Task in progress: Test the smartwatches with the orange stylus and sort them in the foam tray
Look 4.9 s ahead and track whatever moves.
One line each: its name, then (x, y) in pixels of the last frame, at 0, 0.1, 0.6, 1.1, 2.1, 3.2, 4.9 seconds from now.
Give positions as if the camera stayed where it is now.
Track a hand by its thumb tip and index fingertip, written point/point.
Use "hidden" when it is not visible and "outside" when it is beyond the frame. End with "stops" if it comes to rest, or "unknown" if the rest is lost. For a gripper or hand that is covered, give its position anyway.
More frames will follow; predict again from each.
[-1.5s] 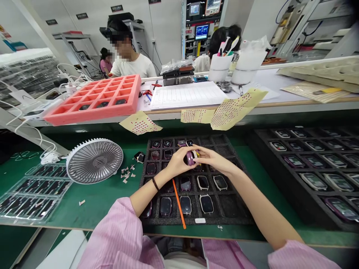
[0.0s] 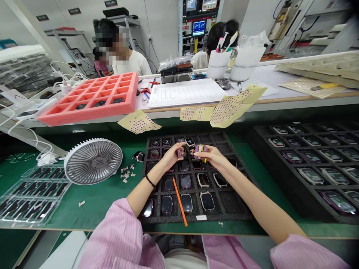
stack of purple and silver smartwatches: (200, 150) (200, 150) (206, 145) (212, 141) (221, 135) (212, 135) hidden
left hand: (184, 146)/(187, 144) (183, 148)/(188, 145) (186, 152)/(189, 146) (189, 141)/(193, 139) (207, 133)/(209, 130) (217, 140)/(215, 130) (193, 154)/(197, 145)
right hand: (194, 155)/(194, 149) (194, 156)/(194, 149) (199, 149)/(200, 143) (205, 144)/(206, 139) (214, 138)/(215, 133) (213, 129)/(212, 133) unknown

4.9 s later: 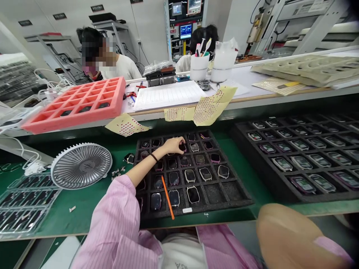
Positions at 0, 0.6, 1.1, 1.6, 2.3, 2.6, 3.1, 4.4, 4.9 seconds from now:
stack of purple and white smartwatches: (182, 146) (166, 148) (154, 150) (143, 153) (144, 154) (148, 162) (143, 177) (141, 176) (137, 187)
left hand: (181, 153)/(184, 145) (168, 154)/(170, 147) (154, 156)/(157, 148) (143, 158)/(144, 150) (145, 160)/(145, 153) (149, 167)/(150, 155) (125, 182)/(126, 176) (125, 189)/(134, 186) (131, 201)/(128, 197)

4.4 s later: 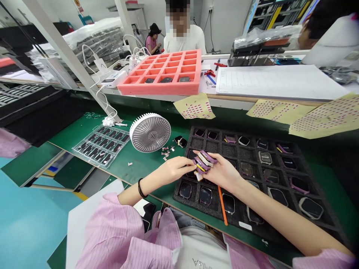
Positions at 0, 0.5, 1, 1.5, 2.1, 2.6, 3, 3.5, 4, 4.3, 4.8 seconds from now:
stack of purple and white smartwatches: (204, 162) (200, 172) (196, 174) (199, 172) (198, 175) (195, 183) (193, 182) (201, 171) (200, 171) (201, 174) (201, 178)
left hand: (189, 169)/(196, 169) (194, 183)/(189, 176) (168, 158)/(166, 157) (174, 159)/(177, 158) (189, 175)/(193, 179) (191, 186)/(182, 178) (189, 183)/(184, 172) (173, 152)/(173, 151) (189, 165)/(189, 164) (189, 175)/(196, 173) (192, 179)/(198, 179)
right hand: (205, 153)/(197, 151) (199, 166)/(189, 159) (195, 166)/(187, 163) (199, 163)/(189, 159) (198, 166)/(187, 163) (192, 177)/(184, 176) (191, 174)/(184, 177) (200, 163)/(191, 161) (200, 164)/(190, 162) (200, 165)/(190, 163) (197, 168)/(188, 168)

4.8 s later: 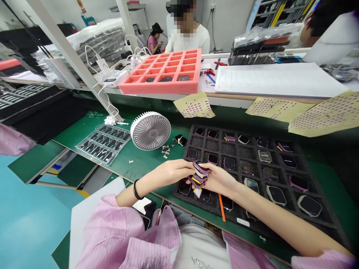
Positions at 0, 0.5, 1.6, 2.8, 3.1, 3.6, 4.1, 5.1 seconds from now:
stack of purple and white smartwatches: (200, 175) (192, 197) (207, 163) (220, 154) (224, 155) (226, 150) (236, 149) (242, 160)
left hand: (190, 176)/(197, 176) (187, 200)/(181, 185) (197, 158)/(196, 152) (211, 155)/(214, 151) (212, 159)/(216, 149) (221, 166)/(224, 140) (231, 153)/(242, 149) (248, 171)/(251, 154)
right hand: (196, 165)/(187, 165) (188, 189)/(182, 189) (205, 161)/(209, 144) (218, 157)/(229, 135) (221, 156)/(233, 134) (224, 148)/(232, 130) (230, 148)/(246, 132) (240, 161)/(237, 155)

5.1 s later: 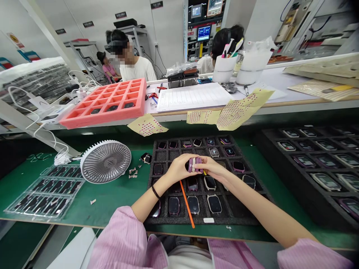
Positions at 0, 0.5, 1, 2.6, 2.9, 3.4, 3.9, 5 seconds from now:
stack of purple and white smartwatches: (195, 165) (200, 159) (201, 158) (198, 166) (196, 165) (195, 162) (191, 162) hidden
left hand: (201, 174)/(200, 158) (188, 155)/(185, 151) (183, 158)/(186, 153) (167, 160)/(172, 154) (164, 158)/(169, 152) (165, 156)/(170, 151) (190, 171)/(193, 153) (176, 160)/(180, 152)
right hand: (192, 167)/(191, 162) (197, 160)/(195, 154) (193, 165)/(195, 154) (194, 171)/(195, 161) (191, 170)/(193, 161) (190, 167)/(191, 158) (190, 165)/(188, 158) (207, 150)/(204, 148)

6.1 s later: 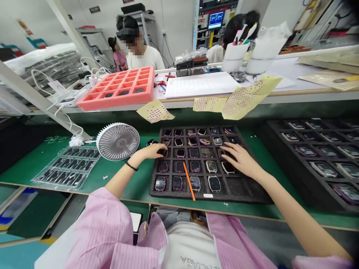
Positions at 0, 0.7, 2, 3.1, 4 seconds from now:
stack of purple smartwatches: (162, 152) (182, 152) (200, 146) (193, 151) (171, 152)
left hand: (163, 157)/(168, 151) (182, 157)/(188, 153) (202, 153)/(205, 147) (192, 157)/(194, 146) (144, 152)/(147, 153)
right hand: (224, 156)/(219, 149) (206, 173)/(198, 163) (216, 168)/(208, 166) (190, 151)/(184, 144) (171, 144)/(163, 147)

